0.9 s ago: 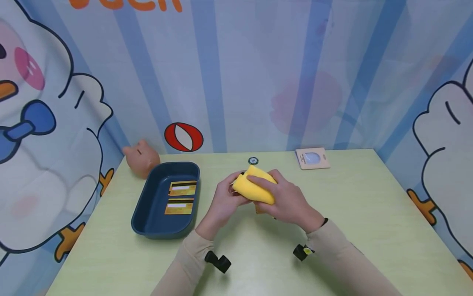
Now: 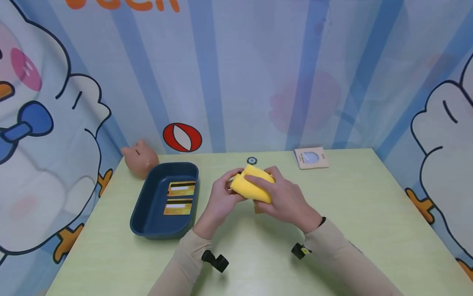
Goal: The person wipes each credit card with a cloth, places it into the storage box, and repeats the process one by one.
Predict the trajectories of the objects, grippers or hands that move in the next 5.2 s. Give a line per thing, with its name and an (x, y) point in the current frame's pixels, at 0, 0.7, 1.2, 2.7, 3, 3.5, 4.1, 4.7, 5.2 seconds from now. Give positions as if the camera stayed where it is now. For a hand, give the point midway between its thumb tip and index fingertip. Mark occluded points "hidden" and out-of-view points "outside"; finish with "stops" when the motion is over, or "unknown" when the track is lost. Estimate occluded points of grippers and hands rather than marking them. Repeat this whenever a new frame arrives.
yellow cloth: (253, 184) (262, 181) (267, 178) (277, 178) (280, 179) (281, 180) stops
gold credit card: (231, 187) (240, 181) (242, 182) (211, 175) (198, 174) (178, 178) (171, 197) (178, 203) (179, 205)
left hand: (246, 178) (241, 176) (238, 175) (207, 169) (194, 169) (176, 175) (171, 189) (178, 191) (176, 191)
right hand: (249, 186) (258, 183) (264, 180) (271, 180) (273, 180) (275, 181) stops

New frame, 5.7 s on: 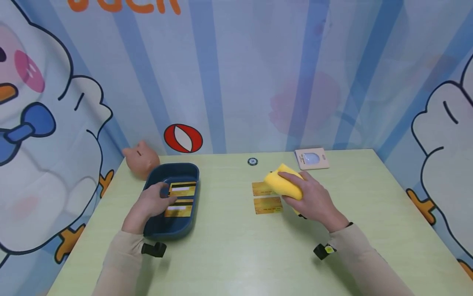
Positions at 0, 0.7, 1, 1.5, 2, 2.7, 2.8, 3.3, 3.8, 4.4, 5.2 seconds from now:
yellow cloth: (284, 182) (284, 179) (283, 180) (281, 181) (281, 181) (279, 182) (278, 183) (277, 182) (276, 183) (274, 182) (262, 188)
gold credit card: (268, 206) (268, 206) (268, 206) (268, 206) (268, 206) (267, 208) (267, 208) (267, 208) (267, 208) (263, 208) (246, 196)
left hand: (177, 188) (217, 173) (244, 185) (253, 198) (259, 200) (258, 201) (258, 201) (258, 204) (258, 204) (256, 201) (253, 187)
right hand: (278, 183) (278, 180) (277, 180) (276, 181) (276, 182) (273, 183) (272, 183) (271, 183) (270, 183) (269, 183) (258, 190)

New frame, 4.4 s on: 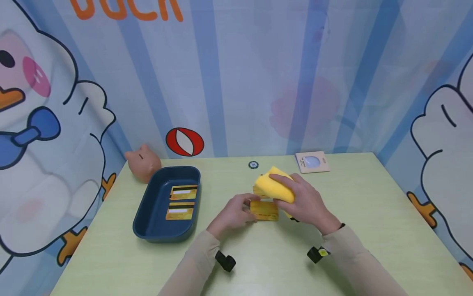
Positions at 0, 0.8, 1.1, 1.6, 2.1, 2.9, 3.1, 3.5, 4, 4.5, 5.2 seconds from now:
yellow cloth: (275, 185) (263, 191) (261, 191) (260, 190) (260, 186) (271, 185) (273, 184) (274, 183) stops
gold credit card: (264, 210) (247, 198) (243, 196) (243, 194) (241, 187) (249, 187) (249, 187) (249, 188) (251, 188) (253, 192) (253, 192)
left hand: (257, 204) (254, 190) (255, 188) (256, 185) (251, 181) (244, 180) (244, 180) (243, 181) (242, 184) (243, 186) (247, 188)
right hand: (270, 185) (259, 193) (257, 193) (253, 191) (256, 188) (265, 187) (268, 186) (269, 184) stops

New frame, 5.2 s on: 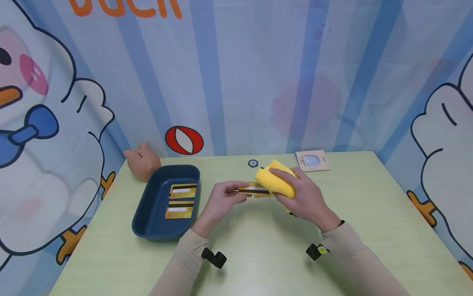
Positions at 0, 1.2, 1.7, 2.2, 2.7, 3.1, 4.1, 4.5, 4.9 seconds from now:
yellow cloth: (276, 179) (258, 186) (257, 185) (261, 183) (265, 180) (268, 178) (273, 179) (277, 181) (279, 182)
gold credit card: (253, 191) (239, 189) (239, 186) (240, 182) (240, 180) (242, 179) (226, 179) (206, 180) (183, 184)
left hand: (247, 187) (254, 181) (250, 178) (246, 178) (241, 175) (239, 173) (221, 172) (201, 170) (180, 174)
right hand: (270, 180) (251, 188) (251, 187) (256, 186) (259, 183) (262, 181) (267, 180) (270, 183) (271, 184)

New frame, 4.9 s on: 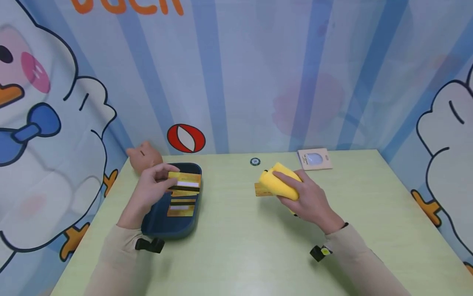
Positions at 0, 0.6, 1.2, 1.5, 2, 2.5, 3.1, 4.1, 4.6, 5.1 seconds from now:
gold credit card: (185, 183) (175, 213) (174, 221) stops
left hand: (182, 173) (174, 197) (177, 207) (181, 209) (186, 206) (207, 186) (244, 186) (256, 182) stops

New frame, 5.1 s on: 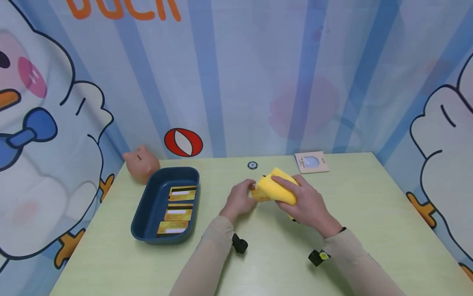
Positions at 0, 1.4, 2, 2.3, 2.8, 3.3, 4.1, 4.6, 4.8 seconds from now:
yellow cloth: (278, 186) (278, 187) (273, 185) (267, 186) (263, 187) (262, 186) (270, 185) (276, 185) (277, 186)
gold credit card: (261, 195) (260, 196) (255, 191) (249, 191) hidden hidden (248, 184) stops
left hand: (253, 189) (254, 191) (253, 187) (254, 185) (255, 182) (257, 181) (245, 177) (243, 177) (242, 178)
right hand: (272, 187) (272, 187) (267, 186) (262, 188) (257, 189) (257, 188) (263, 186) (269, 187) (269, 187)

